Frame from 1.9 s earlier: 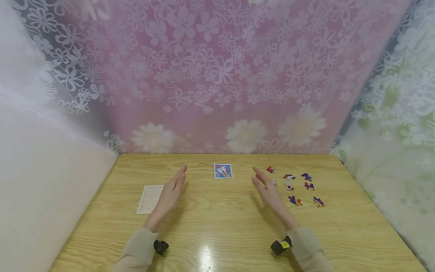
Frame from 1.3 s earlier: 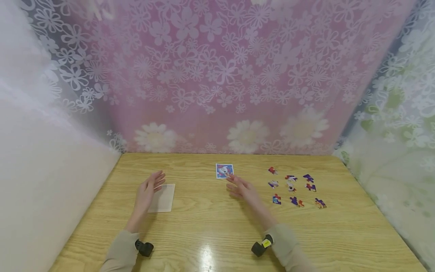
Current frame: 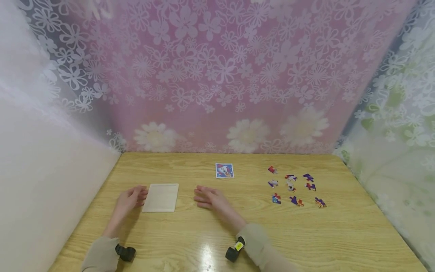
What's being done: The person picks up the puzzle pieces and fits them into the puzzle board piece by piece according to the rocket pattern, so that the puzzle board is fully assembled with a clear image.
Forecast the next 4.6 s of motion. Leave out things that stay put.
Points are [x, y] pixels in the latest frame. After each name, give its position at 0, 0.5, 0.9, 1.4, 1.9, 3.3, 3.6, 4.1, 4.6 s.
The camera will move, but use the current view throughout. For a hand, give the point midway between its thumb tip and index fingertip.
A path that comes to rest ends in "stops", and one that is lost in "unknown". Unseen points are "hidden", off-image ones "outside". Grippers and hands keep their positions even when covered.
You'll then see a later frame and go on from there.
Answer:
square wooden puzzle board: [160, 197] [170, 198] [176, 198] [182, 198] [190, 197] [214, 197] [219, 197] [224, 197] [226, 198]
left hand: [149, 187] [158, 186] [164, 186] [171, 186] [177, 186] [202, 186] [207, 187] [212, 187] [213, 187]
right hand: [205, 188] [201, 189] [203, 190] [209, 190] [216, 189] [240, 187] [244, 188] [250, 189] [252, 188]

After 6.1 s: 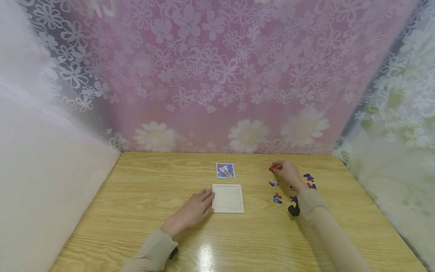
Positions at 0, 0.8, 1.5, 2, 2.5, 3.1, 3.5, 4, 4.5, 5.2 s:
red corner puzzle piece: [273, 169] [272, 169] [267, 167] [257, 168] [243, 173] [225, 184] [219, 187] stops
right hand: [277, 167] [275, 168] [271, 164] [262, 164] [247, 170] [228, 181] [223, 187] [221, 188] [221, 185] [238, 175]

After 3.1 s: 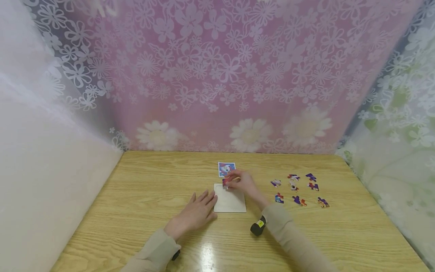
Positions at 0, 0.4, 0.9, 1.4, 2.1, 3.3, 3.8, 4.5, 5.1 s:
red corner puzzle piece: [226, 183] [221, 187] stops
red, white and purple edge puzzle piece: [294, 177] [294, 177] [294, 177] [294, 177] [294, 177] [294, 177] [294, 176] [293, 174] [283, 170]
right hand: [230, 180] [225, 186] [223, 187] [223, 184] [240, 174] [292, 168] [297, 176] [298, 171] [290, 168]

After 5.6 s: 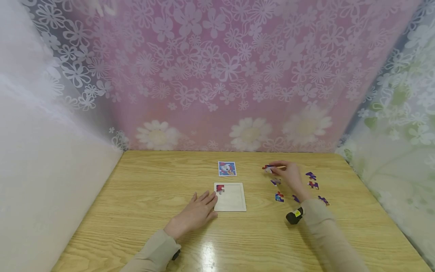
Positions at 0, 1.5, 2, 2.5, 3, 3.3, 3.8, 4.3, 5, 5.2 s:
red, white and purple edge puzzle piece: [268, 168] [229, 188] stops
right hand: [275, 166] [234, 185] [232, 187] [233, 184] [241, 176] [254, 171] [281, 165] [306, 164] [312, 175] [312, 175]

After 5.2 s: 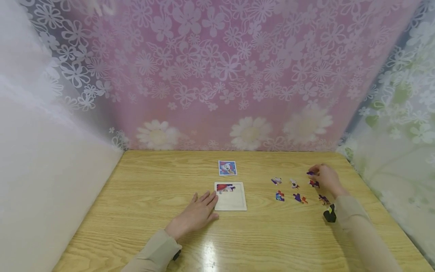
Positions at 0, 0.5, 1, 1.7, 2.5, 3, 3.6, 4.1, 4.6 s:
purple corner puzzle piece: [311, 174] [313, 173] [305, 167] [289, 163] [263, 169] [243, 179] [236, 186] stops
right hand: [313, 174] [315, 173] [308, 163] [293, 159] [267, 166] [247, 177] [241, 184] stops

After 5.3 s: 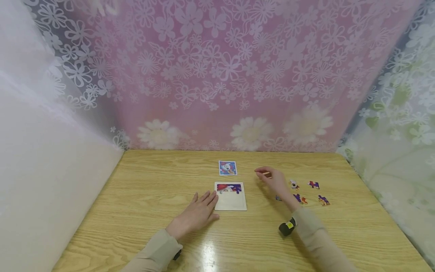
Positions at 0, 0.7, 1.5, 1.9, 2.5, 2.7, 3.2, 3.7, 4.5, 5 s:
white and blue edge puzzle piece: [276, 181] [276, 181] [277, 179] [268, 176] [243, 179] [235, 183] [224, 190] [222, 193] stops
right hand: [260, 172] [279, 177] [281, 176] [273, 173] [249, 177] [241, 180] [228, 189] [226, 192] [228, 187] [244, 177]

